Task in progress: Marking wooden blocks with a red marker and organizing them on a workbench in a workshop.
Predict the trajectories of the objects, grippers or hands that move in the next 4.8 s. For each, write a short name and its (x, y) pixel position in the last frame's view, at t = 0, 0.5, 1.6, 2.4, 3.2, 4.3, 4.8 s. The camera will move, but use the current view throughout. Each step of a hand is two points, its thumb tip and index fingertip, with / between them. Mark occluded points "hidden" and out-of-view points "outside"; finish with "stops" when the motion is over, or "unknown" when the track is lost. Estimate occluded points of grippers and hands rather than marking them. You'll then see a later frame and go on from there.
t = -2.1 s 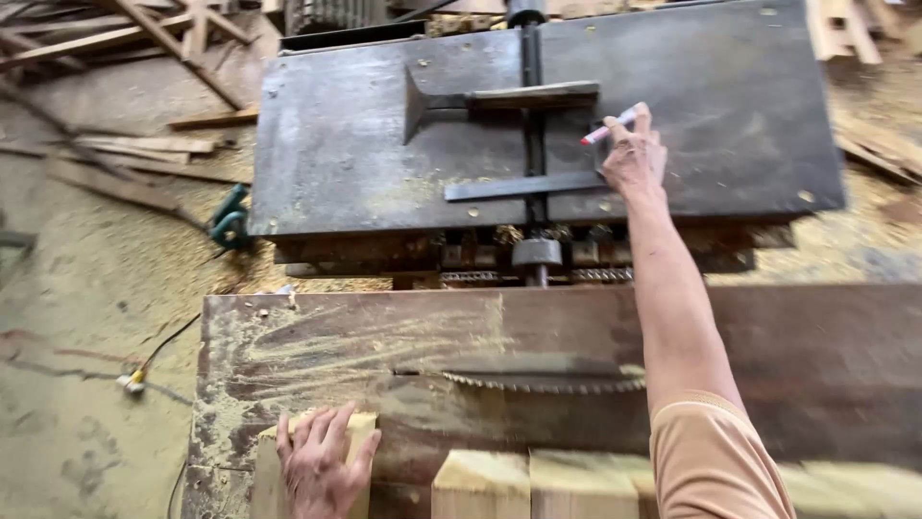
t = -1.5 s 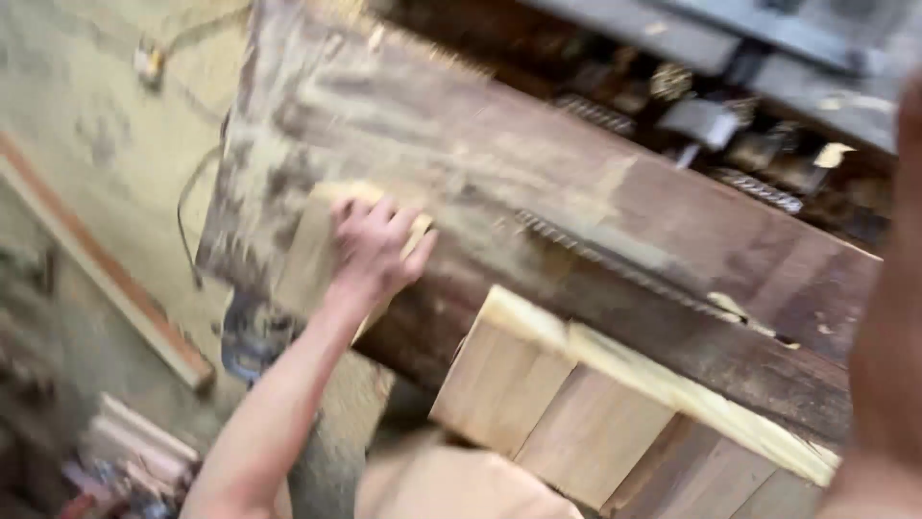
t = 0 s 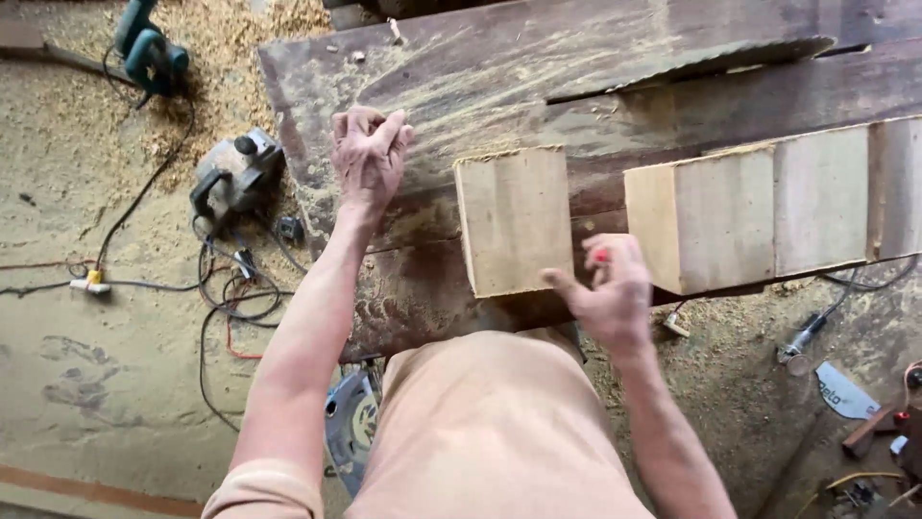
white marker with red end: (601, 257) (594, 276) (483, 355) (430, 380) (434, 378) (619, 236) (651, 268)
pale wooden block: (516, 222) (528, 218) (469, 260) (380, 291) (364, 295) (519, 222) (501, 227)
left hand: (407, 129)/(402, 122) (467, 147)/(494, 150) (377, 226)/(404, 205) (339, 272)/(358, 257) (324, 269)/(346, 251) (475, 178)/(490, 152) (414, 264)/(412, 245)
right hand: (550, 271)/(591, 260) (563, 262)/(572, 247) (464, 340)/(469, 308) (453, 374)/(408, 348) (430, 369)/(393, 360) (588, 221)/(578, 211) (711, 251)/(619, 233)

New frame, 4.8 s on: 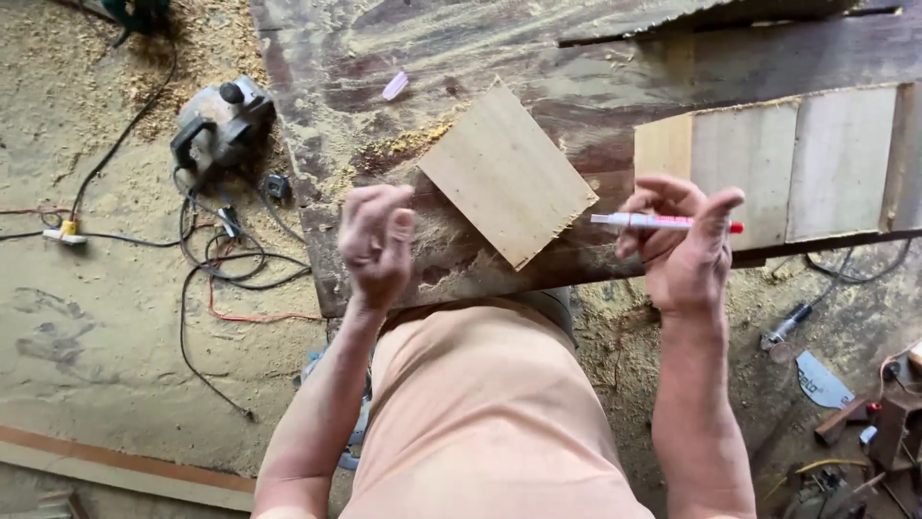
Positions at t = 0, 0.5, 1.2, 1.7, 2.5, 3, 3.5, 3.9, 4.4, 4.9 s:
white marker with red end: (666, 222) (567, 194) (605, 212) (643, 168) (713, 164) (565, 139) (710, 314) (698, 317) (593, 377) (762, 289)
pale wooden block: (507, 173) (499, 175) (526, 158) (595, 111) (592, 105) (551, 49) (518, 25) stops
pale wooden block: (723, 176) (723, 176) (723, 176) (723, 176) (723, 176) (723, 176) (723, 176) (668, 253) (593, 286) (694, 222)
left hand: (410, 209)/(410, 187) (438, 165)/(440, 138) (459, 143)/(463, 106) (552, 33)/(539, 44) (552, 28)/(535, 48) outside/(480, 22) (699, 132)/(735, 83) (650, 229)/(642, 180) (555, 296)/(556, 245) (689, 181)/(667, 147)
right hand: (734, 201)/(633, 185) (533, 194)/(531, 184) (589, 177)/(578, 181) (621, 136)/(622, 129) (689, 135)/(677, 118) (566, 81)/(591, 52) (705, 283)/(683, 280) (682, 303)/(692, 266) (572, 353)/(604, 321) (741, 263)/(710, 251)

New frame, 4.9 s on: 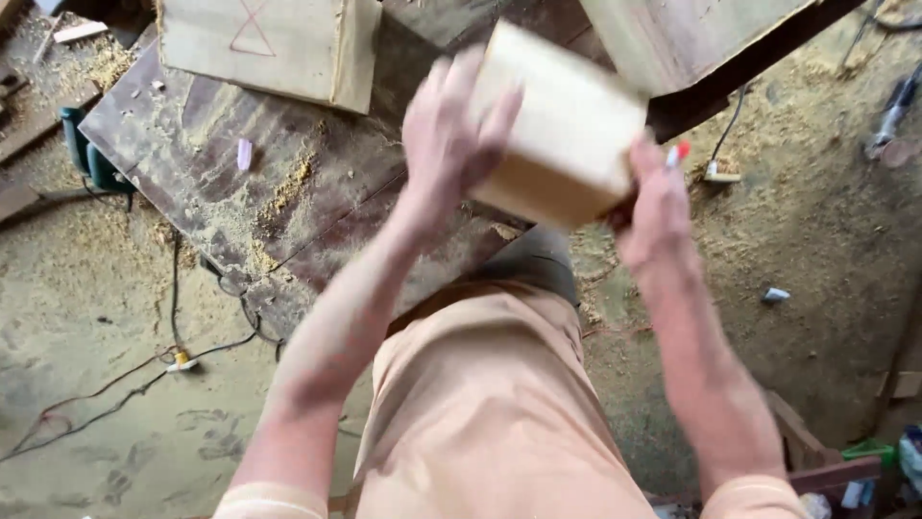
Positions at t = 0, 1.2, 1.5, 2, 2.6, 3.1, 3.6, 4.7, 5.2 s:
white marker with red end: (674, 156) (614, 254) (504, 235) (545, 291) (660, 160) (591, 184) (610, 213) (388, 220) (338, 166)
pale wooden block: (555, 127) (480, 194) (479, 193) (471, 198) (555, 114) (569, 79) (510, 136) (289, 213) (250, 153)
left hand: (509, 92)/(483, 65) (416, 211)/(409, 153) (422, 215)/(419, 157) (417, 213)/(413, 155) outside/(504, 31) outside/(514, 23) (474, 97)/(466, 55) (240, 157)/(227, 146) (287, 264)/(271, 259)
right hand: (630, 142)/(605, 141) (595, 250)/(584, 213) (470, 226)/(472, 231) (511, 261)/(519, 287) (633, 123)/(624, 131) (560, 167)/(561, 154) (582, 186)/(591, 140) (365, 268)/(338, 234) (334, 226)/(294, 182)

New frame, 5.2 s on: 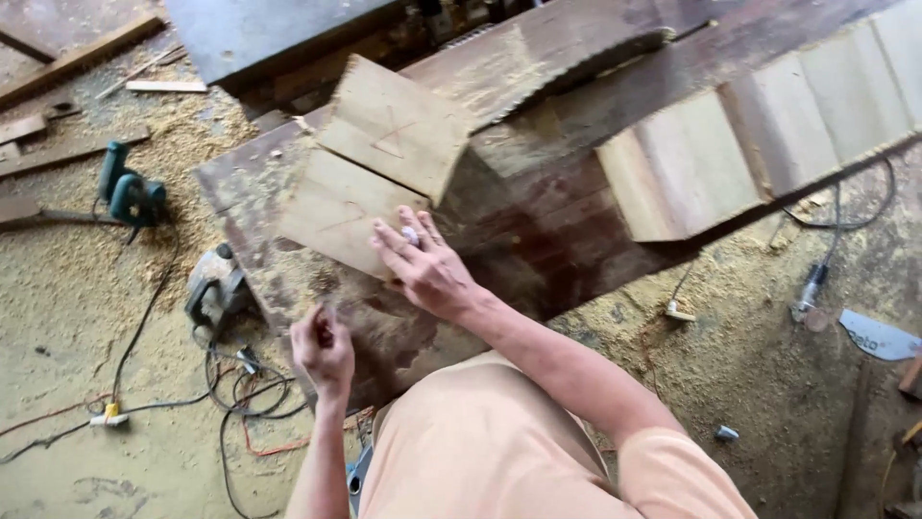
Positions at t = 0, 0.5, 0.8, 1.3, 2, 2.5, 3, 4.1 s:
white marker with red end: (411, 236) (732, 277) (700, 267) (667, 299) (662, 270) (685, 223) (696, 207) (678, 252)
pale wooden block: (683, 166) (683, 166) (683, 165) (611, 218) (624, 205) (645, 175) (643, 174) (636, 182)
left hand: (329, 311)/(318, 304) (471, 289)/(465, 277) (658, 133)/(641, 102) (568, 205)/(559, 187) (561, 176)/(561, 161) (624, 81)/(591, 122) (598, 116)/(592, 124) (612, 132)/(614, 127)
right hand: (390, 284)/(376, 242) (686, 261)/(704, 240) (724, 228)/(718, 227) (649, 267)/(654, 244) (638, 275)/(685, 210) (689, 184)/(669, 200) (697, 171)/(715, 213) (663, 217)/(691, 246)

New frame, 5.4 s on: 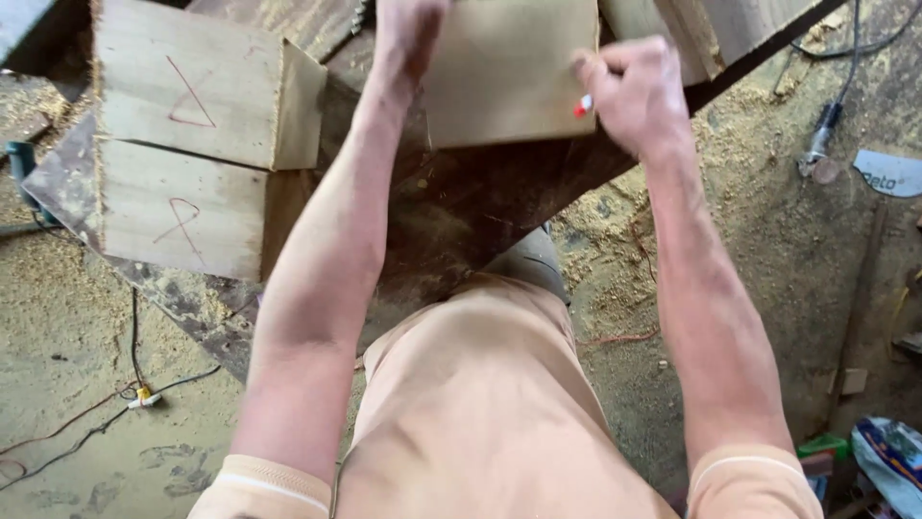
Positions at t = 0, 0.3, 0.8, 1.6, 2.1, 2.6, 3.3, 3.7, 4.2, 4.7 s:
white marker with red end: (583, 105) (587, 266) (644, 253) (509, 221) (512, 272) (536, 276) (570, 223) (592, 193) (783, 107) (728, 207)
pale wooden block: (511, 69) (512, 190) (505, 139) (500, 141) (500, 141) (505, 135) (495, 140) (395, 126) stops
pale wooden block: (699, 32) (699, 32) (699, 32) (699, 32) (699, 32) (699, 32) (699, 32) (699, 32) (687, 26) (631, 144)
left hand: outside/(468, 7) (466, 220)/(469, 200) (435, 200)/(424, 141) (429, 192)/(427, 164) (450, 180)/(443, 116) (447, 151)/(453, 103) (565, 177)/(573, 150) (559, 73)/(558, 44) outside (610, 182)/(541, 138)
right hand: (571, 58)/(595, 103) (547, 256)/(564, 248) (600, 243)/(615, 221) (467, 208)/(470, 215) (499, 250)/(484, 246) (519, 238)/(504, 229) (566, 205)/(568, 164) (576, 177)/(566, 145) (793, 67)/(771, 59) (684, 213)/(689, 191)

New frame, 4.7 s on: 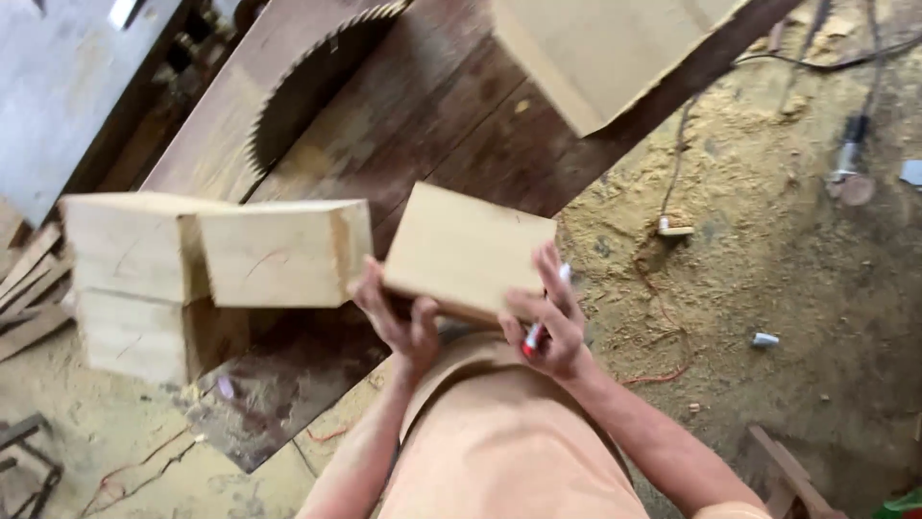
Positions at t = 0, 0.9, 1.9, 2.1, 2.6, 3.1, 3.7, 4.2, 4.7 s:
white marker with red end: (545, 313) (518, 255) (477, 164) (509, 157) (628, 164) (532, 262) (601, 232) (703, 179) (701, 147)
pale wooden block: (468, 252) (456, 234) (453, 254) (457, 251) (465, 247) (432, 197) (368, 153) (376, 158) (376, 158)
pale wooden block: (591, 58) (591, 58) (591, 58) (591, 58) (591, 58) (591, 58) (591, 58) (592, 140) (600, 102)
left hand: (434, 296)/(370, 263) (435, 295)/(379, 247) (431, 192)/(380, 171) (430, 189)/(380, 170) (425, 196)/(383, 174) (473, 238)/(463, 210) (479, 58)/(463, 18) (556, 180)/(510, 160) (558, 66)/(539, 43)
right hand: (502, 321)/(508, 298) (488, 241)/(487, 255) (464, 158)/(464, 175) (489, 159)/(490, 178) (559, 168)/(554, 174) (494, 258)/(521, 184) (575, 193)/(564, 157) (674, 152)/(672, 119) (654, 126)/(662, 92)

